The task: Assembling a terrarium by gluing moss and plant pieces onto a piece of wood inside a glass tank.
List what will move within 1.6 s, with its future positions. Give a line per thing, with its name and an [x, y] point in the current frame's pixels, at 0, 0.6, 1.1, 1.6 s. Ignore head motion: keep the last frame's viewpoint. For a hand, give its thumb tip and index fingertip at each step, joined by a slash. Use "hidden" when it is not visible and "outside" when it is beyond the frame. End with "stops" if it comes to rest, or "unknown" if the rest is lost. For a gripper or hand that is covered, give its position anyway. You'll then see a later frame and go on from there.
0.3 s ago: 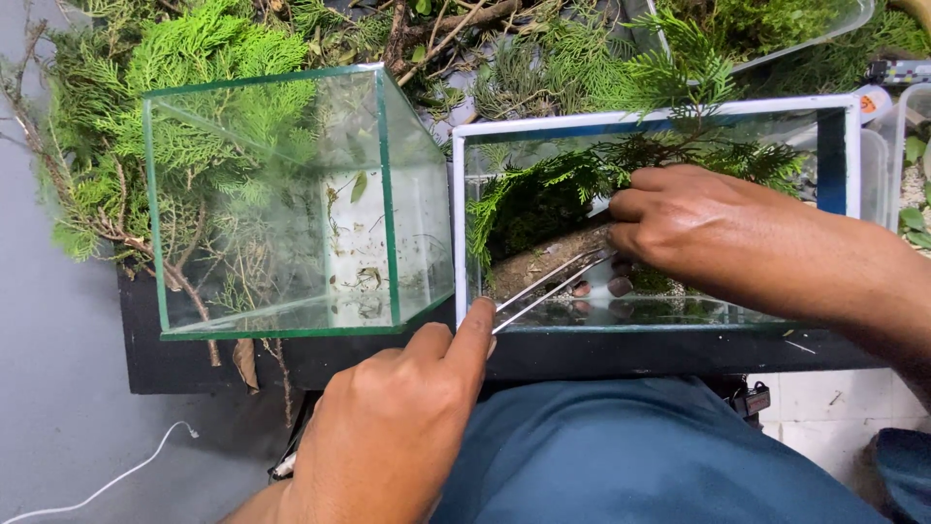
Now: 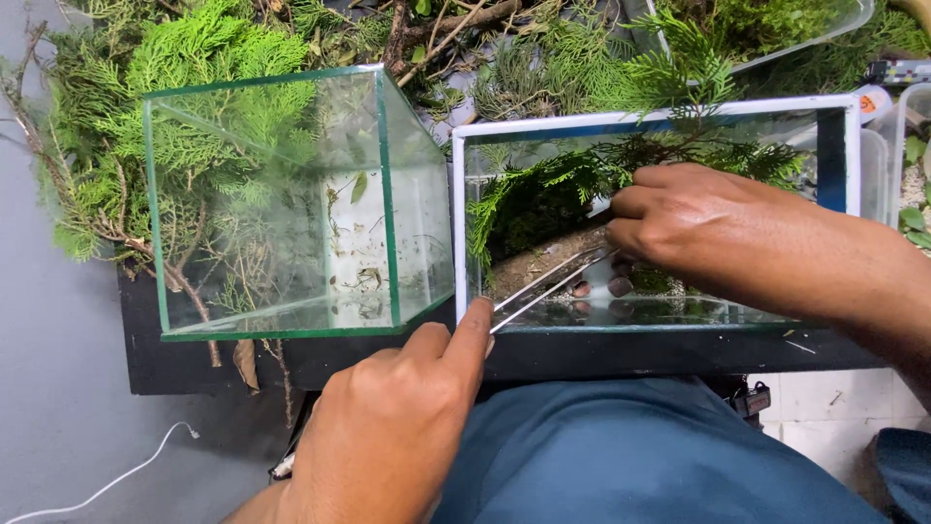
left hand: [445, 379]/[478, 305] [435, 383]/[475, 303] [436, 384]/[477, 305] [467, 362]/[476, 307]
right hand: [646, 259]/[656, 261] [647, 250]/[650, 257] [651, 238]/[649, 250] [653, 229]/[645, 246]

